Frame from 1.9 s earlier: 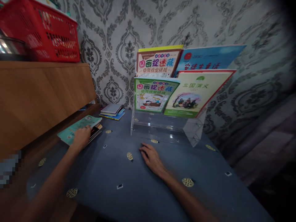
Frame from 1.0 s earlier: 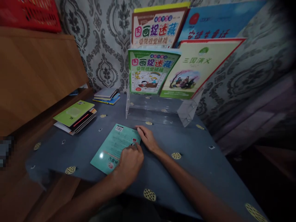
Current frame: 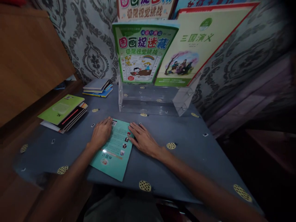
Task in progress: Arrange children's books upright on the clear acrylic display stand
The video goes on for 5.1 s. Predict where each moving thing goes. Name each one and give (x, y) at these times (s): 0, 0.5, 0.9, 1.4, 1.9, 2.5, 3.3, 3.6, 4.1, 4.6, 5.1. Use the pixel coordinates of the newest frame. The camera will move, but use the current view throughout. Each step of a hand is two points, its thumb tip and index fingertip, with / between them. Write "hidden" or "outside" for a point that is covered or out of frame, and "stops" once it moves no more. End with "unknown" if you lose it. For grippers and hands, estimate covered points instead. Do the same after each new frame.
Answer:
teal and white Journey to the West book: (114, 147) (116, 147) (116, 146) (118, 163) (115, 159) (125, 149) (127, 148) (125, 147) (125, 148) (124, 148) (122, 158)
left hand: (111, 124)/(113, 120) (111, 124)/(113, 119) (110, 126)/(112, 122) (113, 145)/(114, 134) (108, 171)/(106, 151) (104, 158)/(108, 151) (105, 141)/(106, 140) (105, 137)/(106, 134) (107, 138)/(108, 135) (122, 142)/(126, 136) (126, 166)/(129, 147)
right hand: (128, 138)/(126, 128) (119, 187)/(113, 164) (119, 188)/(110, 177) (124, 208)/(113, 203) (143, 173)/(131, 173) (120, 148)/(111, 143) (107, 138)/(107, 128) (117, 143)/(121, 130) (142, 151)/(144, 135) (142, 180)/(137, 160) (145, 198)/(135, 187)

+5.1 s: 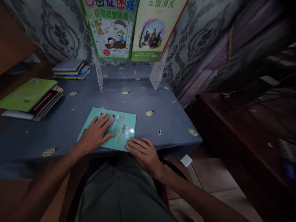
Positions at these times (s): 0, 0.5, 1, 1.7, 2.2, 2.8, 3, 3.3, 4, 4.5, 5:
teal and white Journey to the West book: (110, 128) (109, 132) (96, 108) (102, 118) (102, 118) (103, 118) (102, 118) stops
left hand: (113, 134)/(115, 119) (108, 149)/(117, 140) (77, 102)/(84, 105) (81, 113)/(82, 108) (84, 116)/(84, 109) (94, 111)/(94, 105) (106, 107)/(107, 99) (117, 119)/(121, 111) (107, 120)/(112, 116) (90, 121)/(93, 112) (83, 114)/(79, 106)
right hand: (132, 151)/(123, 146) (134, 149)/(127, 138) (113, 105)/(118, 91) (105, 109)/(103, 104) (79, 113)/(79, 103) (108, 90)/(104, 89) (108, 89)/(104, 88) (108, 90)/(103, 89) (104, 108)/(102, 102) (94, 132)/(89, 120) (106, 116)/(107, 107)

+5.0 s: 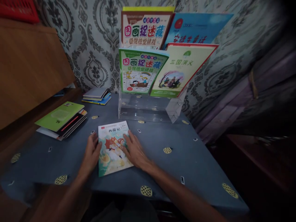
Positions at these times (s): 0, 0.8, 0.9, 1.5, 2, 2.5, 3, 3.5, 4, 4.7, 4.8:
teal and white Journey to the West book: (115, 147) (121, 140) (121, 139) (121, 137) (122, 136) (136, 79) (143, 62) (142, 63) (144, 51) (143, 61) (142, 61)
left hand: (100, 141)/(98, 132) (106, 129)/(110, 128) (106, 129)/(110, 127) (106, 123)/(109, 125) (108, 123)/(108, 128) (117, 71)/(115, 78) (126, 48)/(129, 53) (126, 51)/(128, 57) (122, 40)/(125, 46) (123, 52)/(126, 55) (124, 52)/(126, 55)
right hand: (121, 146)/(122, 135) (133, 131)/(129, 126) (133, 131)/(129, 128) (135, 131)/(131, 128) (138, 131)/(132, 128) (154, 80)/(151, 82) (162, 60)/(159, 57) (161, 63)/(157, 62) (165, 54)/(161, 50) (161, 62)/(158, 59) (160, 64)/(157, 60)

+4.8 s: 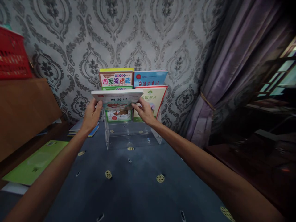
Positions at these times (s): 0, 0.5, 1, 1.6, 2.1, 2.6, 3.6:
left hand: (102, 101)/(105, 99) (101, 101)/(104, 103) (103, 99)/(104, 104) (104, 99)/(104, 105) (104, 99)/(105, 105) (104, 100)/(106, 104) (104, 104)/(104, 106)
right hand: (131, 104)/(129, 99) (130, 105)/(129, 101) (129, 105)/(129, 101) (129, 105)/(129, 104) (130, 106)/(132, 106) (131, 106)/(132, 106) (133, 110)/(132, 100)

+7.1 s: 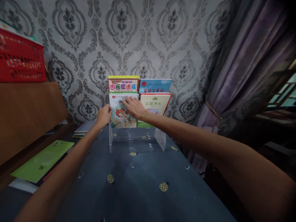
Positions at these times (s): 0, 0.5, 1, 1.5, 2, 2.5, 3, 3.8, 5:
left hand: (110, 111)/(112, 109) (112, 114)/(114, 113) (114, 115)/(116, 114) (114, 117)/(115, 117) (111, 107)/(110, 105) (111, 103)/(111, 107) stops
right hand: (127, 105)/(123, 104) (129, 117)/(125, 114) (129, 119)/(126, 116) (129, 120)/(127, 118) (128, 114)/(127, 112) (131, 113)/(128, 110) (131, 113)/(127, 111) (130, 115)/(126, 114) (134, 121)/(129, 120)

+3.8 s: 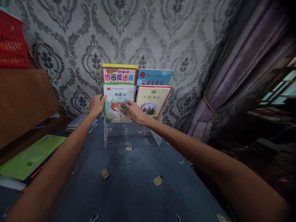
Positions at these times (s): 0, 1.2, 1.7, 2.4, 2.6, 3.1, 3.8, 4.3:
thin lime green book: (32, 155) (32, 155) (32, 155) (31, 156) (29, 157) (62, 176) (94, 190) (106, 182)
right hand: (126, 109)/(122, 108) (130, 115)/(125, 114) (132, 117)/(126, 116) (117, 155)/(110, 156) (113, 168)/(107, 170) (112, 167)/(108, 165) (109, 167)/(107, 162) (94, 185)/(85, 177)

